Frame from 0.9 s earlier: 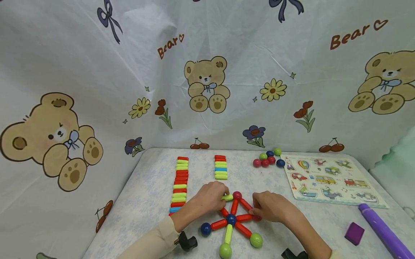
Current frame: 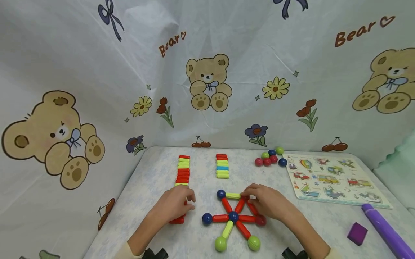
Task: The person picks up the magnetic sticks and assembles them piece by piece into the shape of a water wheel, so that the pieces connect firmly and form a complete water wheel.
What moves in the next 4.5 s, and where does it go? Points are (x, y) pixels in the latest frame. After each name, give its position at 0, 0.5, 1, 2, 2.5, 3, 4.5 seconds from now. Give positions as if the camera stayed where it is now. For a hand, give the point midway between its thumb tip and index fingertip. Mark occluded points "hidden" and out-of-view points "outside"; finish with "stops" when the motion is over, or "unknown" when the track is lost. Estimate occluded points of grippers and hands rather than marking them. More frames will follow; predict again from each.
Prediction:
red magnetic stick: (176, 221) (174, 222) (189, 215) (215, 196) (218, 199) (219, 198) (228, 197)
red magnetic stick: (176, 214) (176, 214) (176, 214) (176, 214) (176, 214) (176, 214) (198, 206)
left hand: (197, 209) (180, 228) (195, 219) (221, 199) (225, 199) (222, 197) (206, 212)
right hand: (249, 202) (254, 203) (254, 204) (254, 205) (254, 205) (254, 211) (257, 212)

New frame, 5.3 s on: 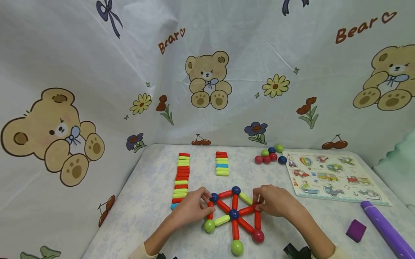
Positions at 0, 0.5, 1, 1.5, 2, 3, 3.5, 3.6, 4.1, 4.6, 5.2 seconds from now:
red magnetic stick: (211, 211) (211, 207) (226, 191) stops
light blue magnetic stick: (175, 206) (175, 206) (176, 206) (177, 206) (184, 209) (211, 210) (214, 215) (213, 215) (212, 210) (210, 204) (215, 192)
left hand: (216, 206) (217, 204) (202, 201) (181, 210) (191, 211) (216, 208) (218, 212) (217, 212) (215, 208) (211, 202) (185, 205)
right hand: (258, 209) (259, 211) (259, 213) (250, 200) (248, 198) (257, 199) (258, 201) (258, 202) (257, 204) (257, 207) (259, 209)

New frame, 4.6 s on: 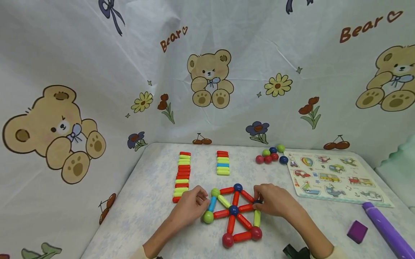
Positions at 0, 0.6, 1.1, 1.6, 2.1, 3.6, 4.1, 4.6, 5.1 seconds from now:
light blue magnetic stick: (212, 204) (217, 191) stops
red magnetic stick: (178, 199) (180, 199) (181, 204) (198, 208) (211, 207) (213, 207) (213, 208) (216, 212) (216, 212)
left hand: (211, 201) (186, 204) (188, 206) (202, 204) (212, 201) (215, 200) (215, 198) (213, 202) (215, 202)
right hand: (258, 207) (260, 208) (254, 205) (252, 197) (257, 198) (257, 200) (254, 199) (262, 216) (263, 209)

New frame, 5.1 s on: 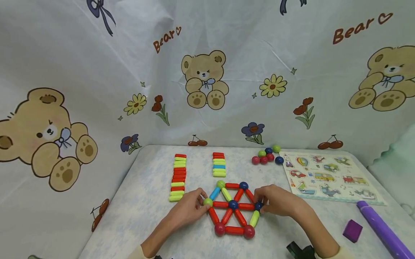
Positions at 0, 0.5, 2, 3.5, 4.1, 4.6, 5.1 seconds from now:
yellow-green magnetic stick: (176, 198) (177, 199) (235, 200) stops
red magnetic ball: (255, 160) (255, 160) (256, 161) (235, 191) stops
yellow-green magnetic stick: (177, 194) (177, 194) (177, 194) hidden (179, 194) (191, 193) (218, 191)
left hand: (212, 205) (182, 204) (239, 201) (213, 190) (181, 198) (197, 198) (223, 191)
right hand: (260, 211) (261, 211) (258, 175) (238, 193) stops

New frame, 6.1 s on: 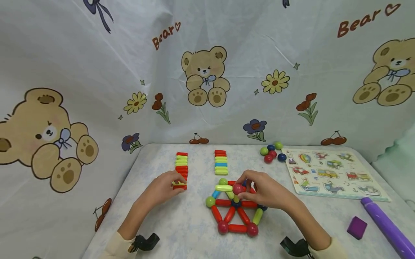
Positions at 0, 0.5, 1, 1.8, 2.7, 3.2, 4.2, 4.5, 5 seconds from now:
red magnetic stick: (180, 187) (180, 193) (201, 194) (210, 195) stops
red magnetic ball: (268, 159) (268, 159) (268, 159) (268, 159) (263, 161) (220, 168) (211, 188) stops
left hand: (187, 189) (186, 196) (205, 196) (215, 196) (214, 197) (214, 196) (199, 189) (182, 188) (180, 190)
right hand: (241, 192) (240, 192) (240, 192) (257, 174) (265, 163) (223, 171) (221, 187) (236, 187) (243, 192)

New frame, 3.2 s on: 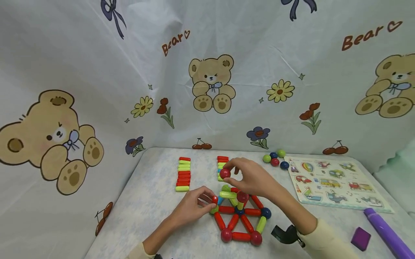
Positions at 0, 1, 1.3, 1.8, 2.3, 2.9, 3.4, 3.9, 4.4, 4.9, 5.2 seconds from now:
red magnetic ball: (225, 173) (215, 194) stops
yellow-green magnetic stick: (182, 189) (182, 188) (183, 188) (182, 191) (190, 187) (233, 207) stops
red magnetic stick: (183, 183) (183, 183) (183, 183) (183, 183) (183, 183) (183, 183) (183, 183) (187, 185) (183, 187) (188, 194) (209, 212)
left hand: (218, 202) (203, 194) (185, 193) (183, 195) (194, 192) (238, 211) (240, 208) (190, 178) (186, 190) (193, 197) (215, 214)
right hand: (228, 177) (225, 193) (241, 193) (248, 198) stops

